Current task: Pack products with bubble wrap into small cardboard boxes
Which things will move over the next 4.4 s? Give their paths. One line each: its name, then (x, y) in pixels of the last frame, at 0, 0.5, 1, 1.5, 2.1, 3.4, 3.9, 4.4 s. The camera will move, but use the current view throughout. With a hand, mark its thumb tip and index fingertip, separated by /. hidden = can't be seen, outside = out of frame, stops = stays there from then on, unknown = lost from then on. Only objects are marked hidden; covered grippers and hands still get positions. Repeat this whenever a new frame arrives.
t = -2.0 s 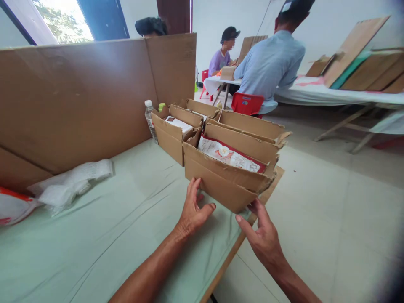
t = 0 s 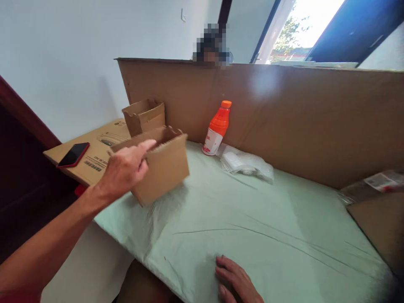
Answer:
small cardboard box with two red snack bags: (155, 164) (219, 247) (222, 195) (212, 171) (219, 175) (229, 178) stops
bubble wrap sheet: hidden hidden hidden (263, 174) (285, 223) (248, 247) (251, 268) (240, 286)

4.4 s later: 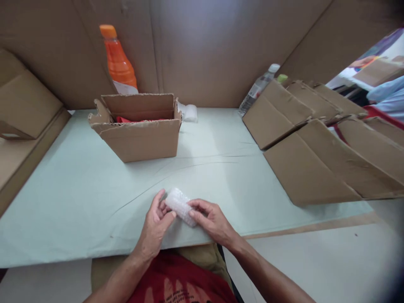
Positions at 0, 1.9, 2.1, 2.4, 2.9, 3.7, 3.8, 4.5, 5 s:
small cardboard box with two red snack bags: (140, 128) (140, 128) (138, 169) (163, 146) (189, 177) (250, 124) (249, 122) stops
bubble wrap sheet: (181, 206) (159, 180) (159, 180) (159, 180) (159, 180) hidden hidden hidden hidden
left hand: (174, 208)/(164, 191) (91, 208)/(48, 192) (102, 205)/(84, 186) (137, 173)/(131, 164) (155, 192)/(146, 180) (247, 143)/(237, 126) (248, 142)/(239, 125) (224, 197)/(232, 189) (168, 209)/(175, 201)
right hand: (192, 209)/(186, 205) (199, 154)/(194, 152) (200, 181)/(197, 167) (195, 171)/(192, 166) (215, 217)/(233, 177) (248, 159)/(265, 146) (247, 159)/(262, 146) (248, 159)/(244, 159) (181, 156)/(178, 149)

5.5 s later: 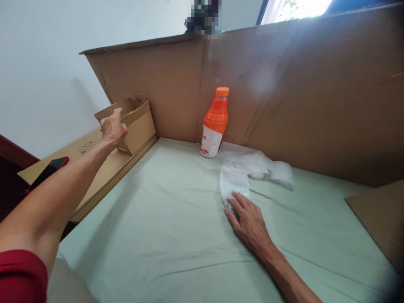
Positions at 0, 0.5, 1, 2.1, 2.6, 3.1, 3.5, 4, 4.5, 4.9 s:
small cardboard box with red and white packets: (131, 125) (149, 193) (149, 225) hidden (178, 225) (172, 234) (211, 197) (215, 210) stops
bubble wrap sheet: (234, 183) (234, 183) (234, 183) (243, 197) outside (277, 263) (277, 263) (276, 287) outside outside
left hand: (125, 120)/(121, 109) (105, 224)/(119, 211) (90, 278)/(74, 232) unknown
right hand: (227, 209)/(226, 199) (228, 208)/(226, 197) (222, 250)/(218, 223) (252, 184)/(246, 182) (365, 262)/(357, 262) outside/(235, 253) (267, 250)/(259, 217) outside outside outside

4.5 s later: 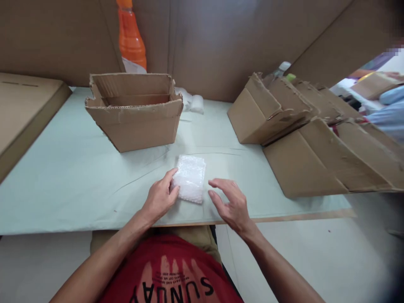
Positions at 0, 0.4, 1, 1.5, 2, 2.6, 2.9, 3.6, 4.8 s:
small cardboard box with red and white packets: (136, 113) (136, 113) (136, 113) (136, 113) (136, 113) (138, 103) (135, 102) (139, 110) (139, 110)
bubble wrap sheet: (190, 178) (191, 176) (190, 196) (188, 200) (194, 174) (144, 107) (145, 110) (144, 104) (143, 112)
left hand: (176, 186)/(178, 170) (178, 188)/(180, 169) (178, 193)/(182, 178) (177, 199)/(176, 176) (126, 132)/(122, 101) (118, 136)/(116, 118) (112, 139)/(80, 111) (110, 137)/(85, 111) (113, 138)/(95, 116)
right hand: (211, 190)/(205, 183) (194, 196)/(186, 190) (194, 198)/(194, 183) (193, 202)/(193, 192) (199, 170)/(200, 173) (150, 105)/(152, 110) (154, 110)/(152, 111) (149, 96)/(150, 100) (150, 109)/(143, 114)

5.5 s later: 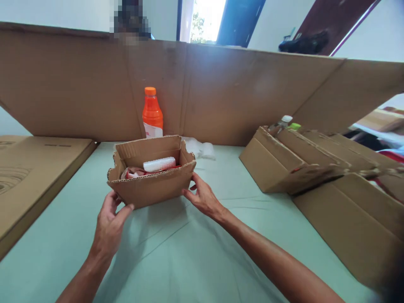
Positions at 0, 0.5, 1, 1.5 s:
small cardboard box with red and white packets: (153, 173) (220, 225) (281, 239) (346, 240)
left hand: (135, 199)/(127, 186) (171, 237)/(162, 215) (242, 251)/(220, 214) (316, 273)/(295, 226)
right hand: (184, 191)/(183, 173) outside/(276, 244) (306, 298)/(353, 273) (342, 302)/(390, 298)

